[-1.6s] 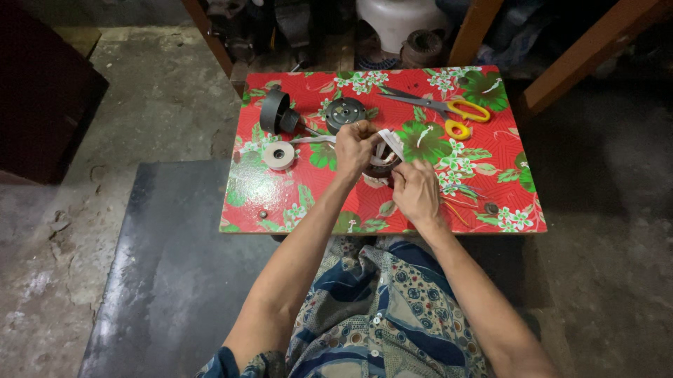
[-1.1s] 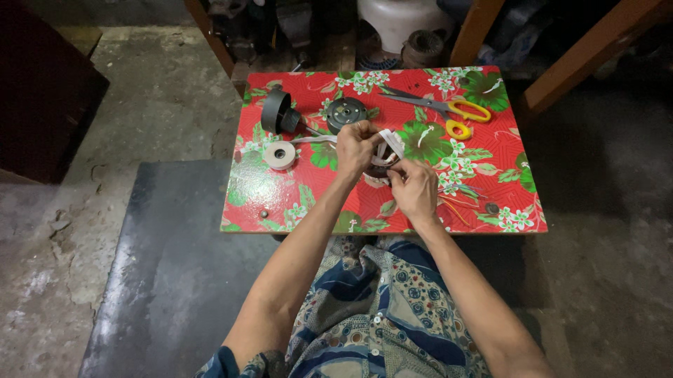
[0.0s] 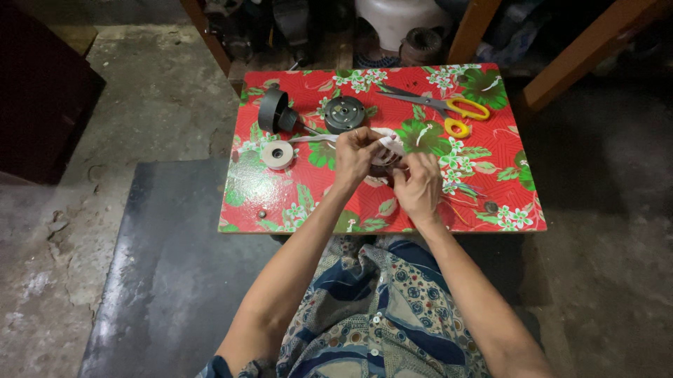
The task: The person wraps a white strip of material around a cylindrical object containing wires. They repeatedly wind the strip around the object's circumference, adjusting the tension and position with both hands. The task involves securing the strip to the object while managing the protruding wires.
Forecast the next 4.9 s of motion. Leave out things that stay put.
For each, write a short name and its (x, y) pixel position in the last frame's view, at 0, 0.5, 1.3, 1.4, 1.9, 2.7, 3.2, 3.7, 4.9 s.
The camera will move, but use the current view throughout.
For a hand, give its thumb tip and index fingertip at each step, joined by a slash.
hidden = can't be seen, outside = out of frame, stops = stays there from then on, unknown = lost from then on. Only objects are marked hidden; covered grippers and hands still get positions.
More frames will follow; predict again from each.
white cloth strip: (391, 146) (390, 172) (384, 171) (384, 172) (397, 174) (398, 182) (387, 176) (385, 146) (379, 120)
left hand: (387, 139)/(386, 141) (381, 170)/(383, 163) (380, 184)/(386, 174) (381, 185)/(389, 175) (386, 177)/(385, 176) (387, 171)/(382, 180) (392, 178)/(387, 176) (390, 178)/(385, 180) (389, 173)/(384, 171)
right hand: (397, 170)/(404, 167) (404, 155)/(405, 133) (381, 154)/(381, 142) (382, 155)/(383, 143) (384, 149)/(384, 141) (382, 152)/(379, 145) (377, 133)/(379, 129) (387, 91)/(389, 88) (370, 55)/(379, 56)

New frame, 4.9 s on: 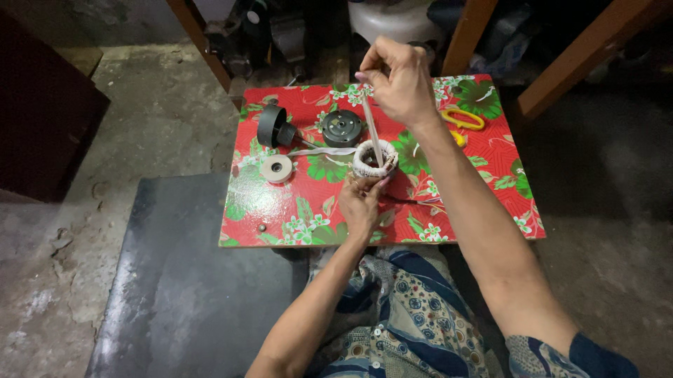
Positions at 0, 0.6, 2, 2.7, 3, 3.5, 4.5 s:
left hand: (384, 182)/(379, 179) (382, 157)/(379, 154) (374, 132)/(368, 138) (386, 179)/(379, 167) (387, 178)/(378, 170) (394, 187)/(362, 152) (387, 179)/(374, 154)
right hand: (362, 69)/(371, 70) (372, 67)/(380, 67) (371, 151)/(374, 155) (372, 144)/(374, 150) (373, 142)/(374, 147) (373, 144)/(374, 146) (373, 137)/(380, 142)

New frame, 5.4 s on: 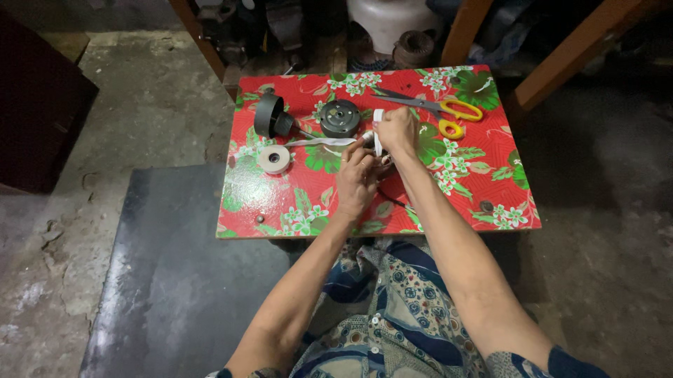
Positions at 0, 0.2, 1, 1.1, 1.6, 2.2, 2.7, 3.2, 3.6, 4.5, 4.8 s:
white cloth strip: (377, 128) (378, 128) (380, 132) (378, 133) (377, 129) (377, 128) (378, 152) (379, 153) (382, 153) (388, 151) (390, 149)
left hand: (381, 168)/(378, 162) (378, 168)/(378, 162) (380, 168)/(378, 162) (382, 160)/(375, 161) (380, 148)/(375, 140) (373, 133)/(370, 128) (367, 138)/(368, 131) stops
right hand: (374, 124)/(382, 128) (379, 124)/(384, 131) (375, 126)/(378, 132) (373, 130)/(377, 135) (372, 130)/(377, 133) (378, 129)/(377, 130) (410, 168)/(410, 171) (393, 185)/(393, 177) (388, 183)/(397, 175) (396, 174)/(396, 166) (400, 170)/(401, 164)

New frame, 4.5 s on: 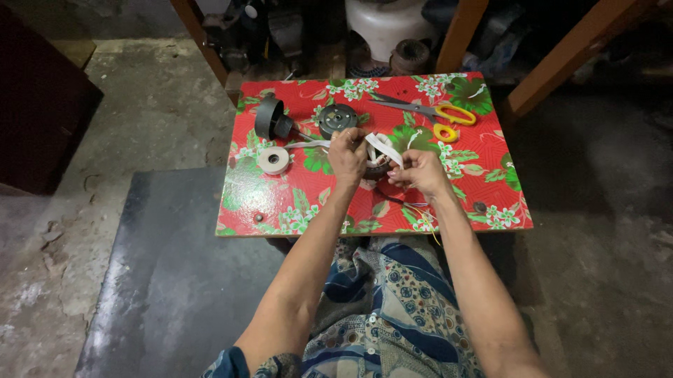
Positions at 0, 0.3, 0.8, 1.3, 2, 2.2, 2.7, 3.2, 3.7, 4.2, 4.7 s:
right hand: (393, 173)/(393, 165) (397, 169)/(398, 164) (396, 168)/(403, 160) (393, 167)/(401, 164) (388, 169)/(397, 171) (385, 169)/(395, 171) (379, 171)/(388, 164) (387, 176)/(393, 171) (384, 173)/(392, 171) (386, 165)/(395, 161) (407, 155)/(407, 146)

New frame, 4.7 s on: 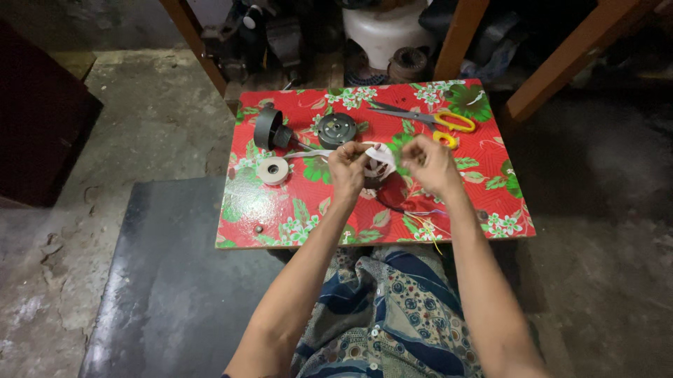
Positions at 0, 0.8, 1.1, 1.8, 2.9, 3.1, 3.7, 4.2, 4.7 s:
white cloth strip: (381, 156) (385, 173) (384, 174) (384, 172) (384, 148) (389, 143) (383, 135) (373, 143) (371, 142)
left hand: (374, 148)/(373, 148) (379, 162)/(379, 162) (380, 166)/(377, 161) (376, 173)/(379, 165) (388, 199)/(394, 181) (389, 200)/(394, 186) (384, 147)/(382, 147) (377, 140)/(374, 146) (372, 138)/(371, 139)
right hand: (406, 165)/(406, 156) (373, 162)/(374, 156) (378, 161)/(374, 158) (381, 135)/(375, 131) (390, 100)/(386, 97) (397, 95)/(398, 91) (383, 92)/(393, 85) (384, 154)/(378, 140) (379, 161)/(372, 148)

